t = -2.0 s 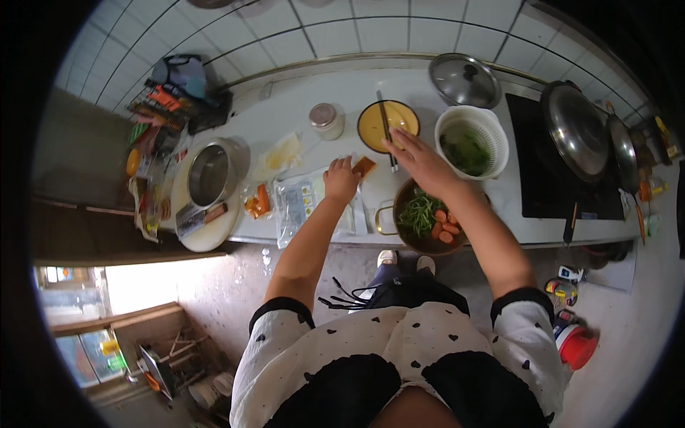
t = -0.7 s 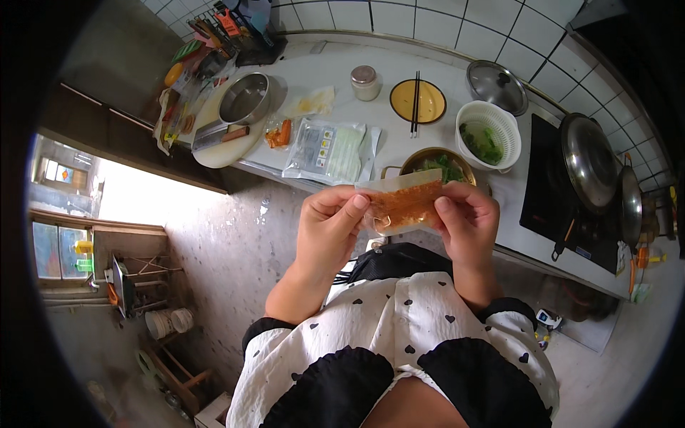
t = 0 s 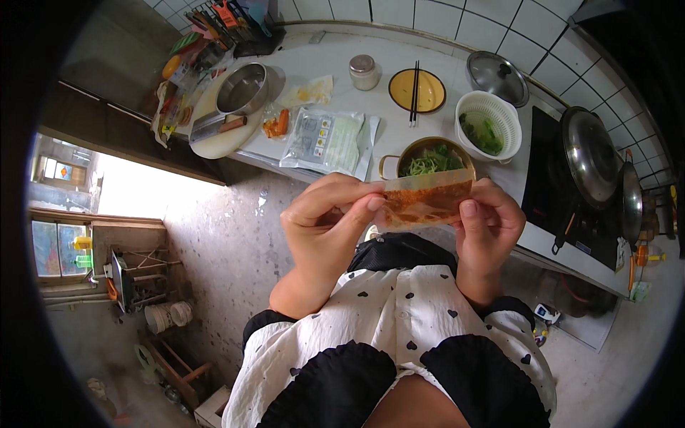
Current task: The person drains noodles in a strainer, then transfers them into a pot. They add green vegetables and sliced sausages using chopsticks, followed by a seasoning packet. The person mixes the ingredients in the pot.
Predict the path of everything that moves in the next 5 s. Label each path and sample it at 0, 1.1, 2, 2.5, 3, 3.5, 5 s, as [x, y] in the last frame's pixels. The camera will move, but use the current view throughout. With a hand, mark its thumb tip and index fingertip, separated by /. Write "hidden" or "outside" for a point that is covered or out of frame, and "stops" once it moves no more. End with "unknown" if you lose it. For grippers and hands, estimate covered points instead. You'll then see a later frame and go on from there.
clear packet of red seasoning: [425, 200] [419, 192] [373, 187] [356, 185] [389, 195] [219, 71] [487, 315]
left hand: [375, 197]/[377, 187] [363, 185]/[369, 178] [246, 167]/[250, 162] [334, 171]/[335, 172] [357, 175]/[365, 165] [264, 116]/[266, 111] [401, 407]/[411, 400]
right hand: [459, 205]/[461, 198] [475, 202]/[472, 178] [474, 178]/[477, 152] [400, 182]/[395, 151] [395, 181]/[385, 172] [436, 164]/[428, 146] [437, 395]/[454, 395]

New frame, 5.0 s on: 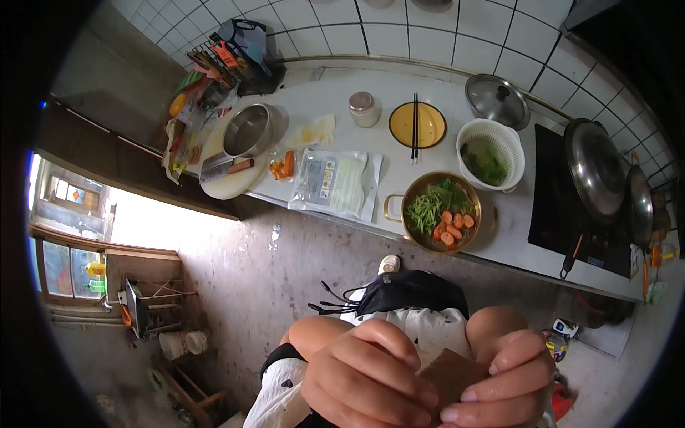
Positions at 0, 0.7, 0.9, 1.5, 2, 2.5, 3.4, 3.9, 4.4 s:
clear packet of red seasoning: [454, 378] [453, 388] [452, 388] [471, 368] [485, 352] [456, 215] [459, 208] [454, 194] [450, 180]
left hand: outside outside outside outside [442, 314]/[445, 316] [447, 209]/[450, 203] [442, 189]/[447, 196] [442, 193]/[442, 191] [439, 182]/[438, 178]
right hand: outside [401, 426]/outside outside outside [455, 305]/[472, 309] [459, 214]/[465, 211] [466, 219]/[471, 213] [466, 204]/[472, 190] [458, 187]/[470, 172]

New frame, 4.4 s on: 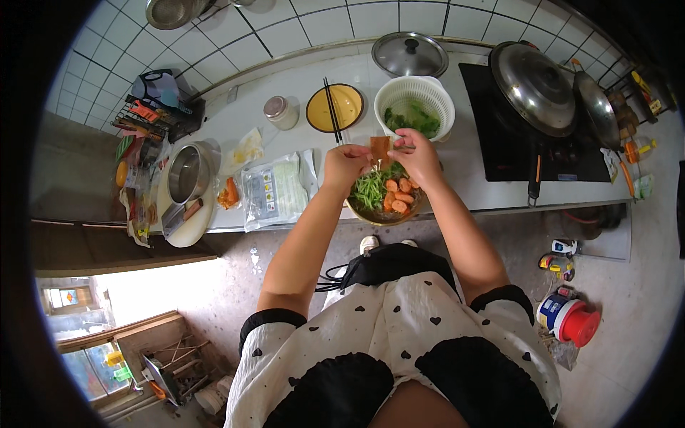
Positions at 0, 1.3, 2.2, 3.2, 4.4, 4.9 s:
clear packet of red seasoning: [380, 150] [371, 167] [376, 143] [373, 137] [367, 132] [364, 165]
left hand: [369, 156]/[367, 152] [362, 174]/[361, 171] [374, 150]/[376, 152] [367, 140]/[365, 140] [360, 135]/[357, 134] [355, 167]/[353, 168]
right hand: [390, 154]/[397, 134] [385, 168]/[391, 148] [386, 145]/[392, 126] [385, 135]/[391, 120] [379, 131]/[385, 116] [377, 160]/[379, 141]

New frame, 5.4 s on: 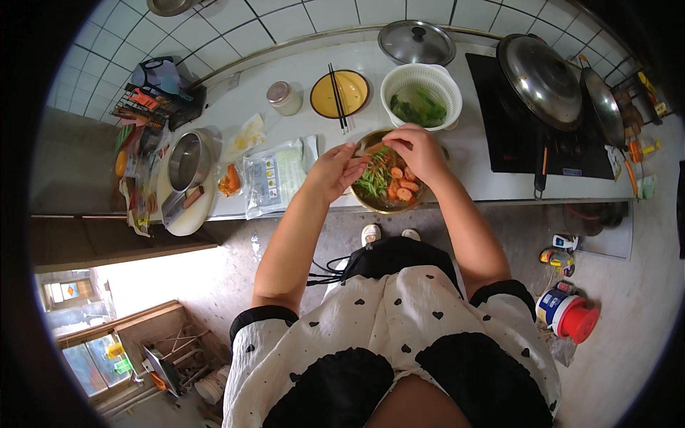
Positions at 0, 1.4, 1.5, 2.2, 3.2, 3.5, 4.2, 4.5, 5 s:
clear packet of red seasoning: [371, 150] [232, 189] [227, 195] stops
golden two-handled pot of noodles: [389, 172] [389, 172] [389, 172] [389, 172] [390, 172] [377, 180] [267, 274] [256, 304] [256, 303]
left hand: [357, 152]/[359, 150] [231, 202]/[232, 202] [229, 204]/[229, 204] [224, 209]/[225, 211] [337, 182]/[340, 182] [322, 197]/[325, 195] [251, 320]/[250, 310] [258, 350]/[255, 340] [259, 349]/[257, 340]
right hand: [389, 144]/[389, 140] [457, 207]/[457, 197] [458, 208]/[458, 198] [458, 210]/[458, 202] [446, 159]/[441, 157] [438, 160]/[433, 157] [300, 195]/[295, 195] [265, 225]/[263, 227] [263, 225]/[262, 229]

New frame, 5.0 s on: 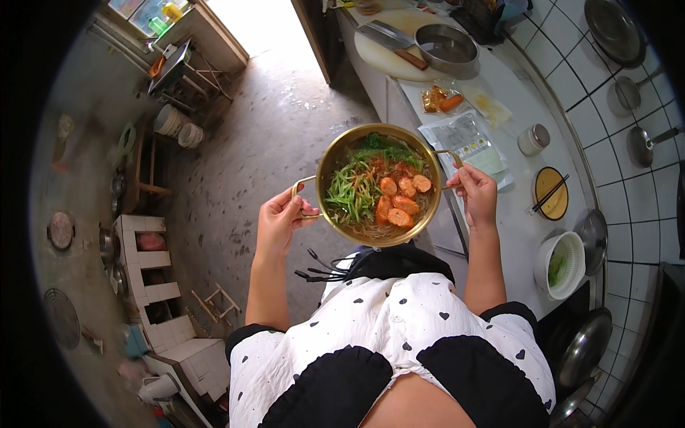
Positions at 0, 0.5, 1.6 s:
golden two-handled pot of noodles: [378, 185] [414, 187] [507, 249]
left hand: [299, 196]/[306, 188] [328, 186]/[335, 177] [473, 182]/[467, 196]
right hand: [461, 169]/[452, 167] [491, 185]/[483, 178] [524, 295]/[522, 287]

